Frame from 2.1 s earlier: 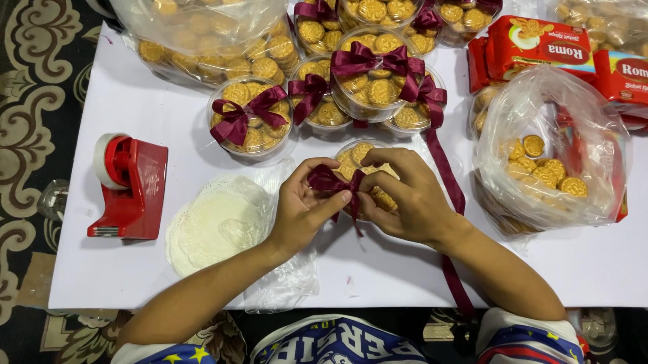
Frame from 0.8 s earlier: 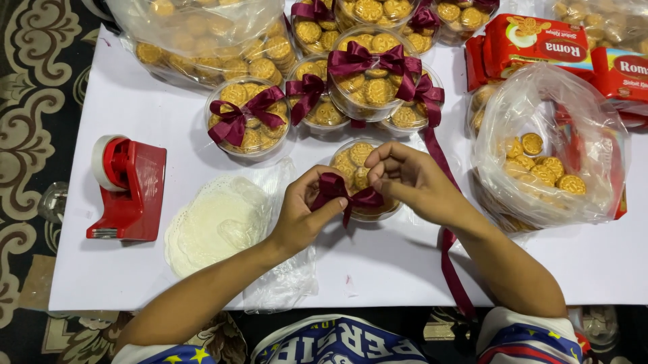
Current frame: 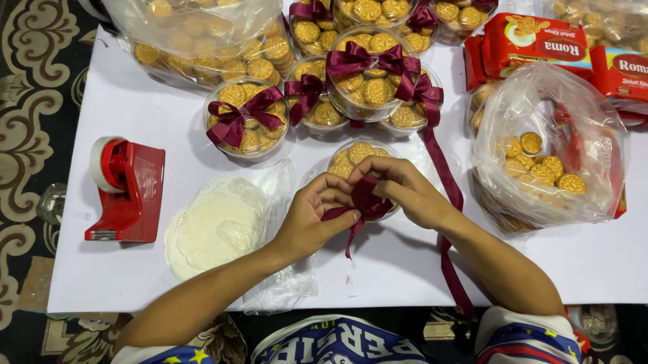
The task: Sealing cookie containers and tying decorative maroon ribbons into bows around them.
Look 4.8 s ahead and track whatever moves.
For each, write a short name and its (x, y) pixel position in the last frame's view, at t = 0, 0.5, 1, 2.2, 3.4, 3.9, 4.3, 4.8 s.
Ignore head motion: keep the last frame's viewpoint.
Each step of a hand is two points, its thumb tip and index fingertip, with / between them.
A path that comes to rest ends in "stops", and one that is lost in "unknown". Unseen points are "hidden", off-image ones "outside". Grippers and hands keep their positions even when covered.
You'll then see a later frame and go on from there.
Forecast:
maroon ribbon bow: (361, 205) (356, 196) (349, 188) (349, 192) (343, 199) (331, 181) (336, 183) (359, 205)
left hand: (359, 214)/(351, 188) (355, 205)/(344, 179) (351, 195)/(346, 195) (347, 192)/(346, 189) (348, 203)/(348, 197) (331, 179)/(330, 177) (340, 186)/(338, 178) (352, 214)/(358, 200)
right hand: (371, 186)/(349, 182) (372, 182)/(364, 159) (367, 185)/(366, 166) (368, 185)/(368, 166) (359, 195)/(366, 195) (349, 200)/(362, 200) (388, 185)/(374, 177) (381, 171)/(373, 169)

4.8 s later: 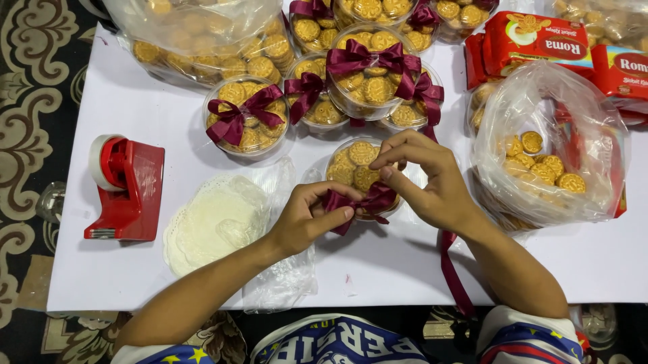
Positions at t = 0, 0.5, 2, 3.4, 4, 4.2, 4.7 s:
maroon ribbon bow: (359, 203) (364, 209) (329, 170) (365, 195) (457, 175) (456, 160) (466, 159)
left hand: (352, 212)/(358, 199) (364, 222)/(362, 202) (330, 164)/(326, 182) (359, 206)/(345, 182) (367, 220)/(367, 220) stops
right hand: (381, 169)/(373, 168) (368, 196)/(362, 197) (346, 197)/(351, 202) (374, 194)/(368, 192) (475, 167)/(477, 184) (474, 163)/(464, 159) (445, 208)/(475, 211)

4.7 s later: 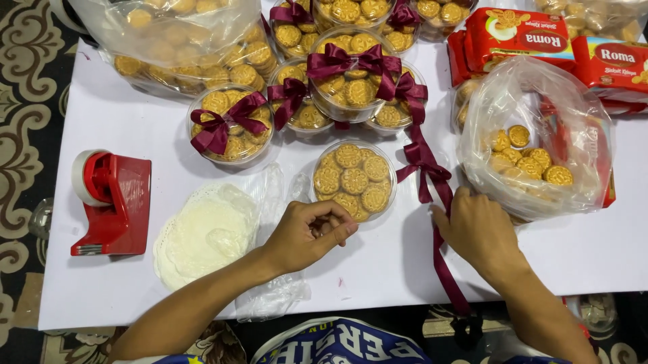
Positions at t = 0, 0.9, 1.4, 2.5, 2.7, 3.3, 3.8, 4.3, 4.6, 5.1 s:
long maroon ribbon strip: (438, 231) (351, 242) (358, 237) (353, 245) (342, 241) (350, 249) (322, 209) (300, 210) stops
round clear cookie container: (353, 180) (353, 180) (353, 180) (353, 180) (353, 182) (362, 175) (365, 178) (346, 198) (343, 202) (354, 194)
left hand: (354, 229)/(353, 229) (301, 230)/(351, 216) (348, 227)/(341, 242) (318, 242)/(319, 242) (316, 236)/(318, 233) (320, 232)/(328, 219) (311, 199)/(311, 196) (299, 197)/(304, 184) (300, 198)/(303, 180) (289, 207)/(283, 200)
right hand: (434, 208)/(464, 209) (369, 229)/(342, 216) (415, 171)/(416, 171) (349, 218)/(362, 137) (333, 241)/(342, 140) (353, 222)/(354, 129) (364, 233)/(368, 120) (346, 252)/(336, 154) (344, 254)/(332, 158) (408, 214)/(409, 205)

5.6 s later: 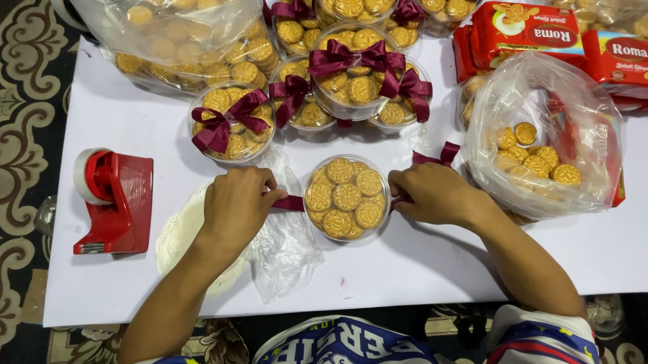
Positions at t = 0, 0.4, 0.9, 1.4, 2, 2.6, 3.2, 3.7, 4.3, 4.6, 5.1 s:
long maroon ribbon strip: (294, 203) (229, 205) (250, 204) (251, 205) (264, 207) (303, 198) (301, 198) (300, 194) (304, 196) (416, 187) (418, 190)
left hand: (277, 198)/(271, 194) (350, 241)/(330, 151) (367, 266)/(383, 159) (349, 253)/(391, 158) (363, 238)/(401, 148) (284, 185)/(260, 186) (251, 198)/(240, 195) (238, 192)/(238, 193) (278, 200)/(271, 202) (334, 194)/(323, 196) (361, 183)/(354, 189)
right hand: (400, 207)/(404, 202) (394, 210)/(402, 206) (395, 207)/(398, 205) (395, 200)/(399, 200) (418, 179)/(420, 183) (423, 189)/(437, 195) (425, 187)/(435, 192) (419, 182)/(427, 190) (434, 179)/(435, 170) (436, 180)/(435, 170) (440, 183)/(437, 172)

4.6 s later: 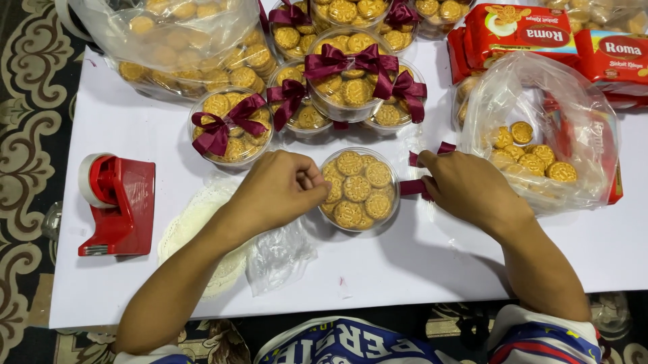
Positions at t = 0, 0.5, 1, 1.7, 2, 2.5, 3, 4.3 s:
long maroon ribbon strip: (410, 187) (413, 190) (416, 188) (347, 185) (343, 183) (339, 186) (336, 189) (334, 187)
left hand: (329, 194)/(319, 197) (357, 184)/(350, 190) (345, 197)/(350, 191) (351, 218)/(350, 197) (352, 218)/(349, 195) (322, 219)/(319, 180) (85, 239)/(96, 234) (97, 264)/(97, 264)
right hand: (430, 180)/(429, 170) (434, 183)/(431, 172) (445, 184)/(445, 179) (378, 199)/(367, 189) (378, 211)/(358, 195) (381, 210)/(358, 193) (380, 203)/(359, 193) (379, 197)/(358, 191)

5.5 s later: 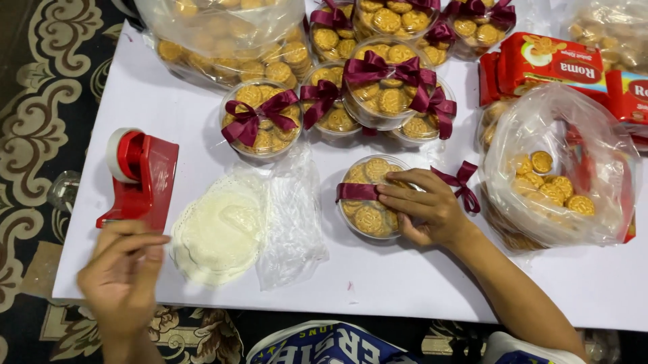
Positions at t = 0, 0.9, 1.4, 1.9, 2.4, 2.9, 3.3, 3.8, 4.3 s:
piece of clear tape: (165, 244) (379, 186) (386, 187) (384, 189) (380, 189) (375, 189) (376, 190) stops
left hand: (161, 245)/(165, 243) (378, 196)/(390, 172) (377, 197)/(389, 175) (377, 198)/(376, 183) (377, 198)/(375, 178) (374, 200)/(372, 178) (375, 200)/(376, 170) (375, 199)/(379, 162) (375, 200)/(380, 165)
right hand: (399, 209)/(380, 197) (400, 213)/(381, 200) (393, 178)/(399, 156) (388, 185)/(390, 180) (381, 185)/(383, 180) (377, 190)/(379, 182) (378, 182)/(387, 161) (373, 176)/(389, 158) (381, 189)/(391, 160)

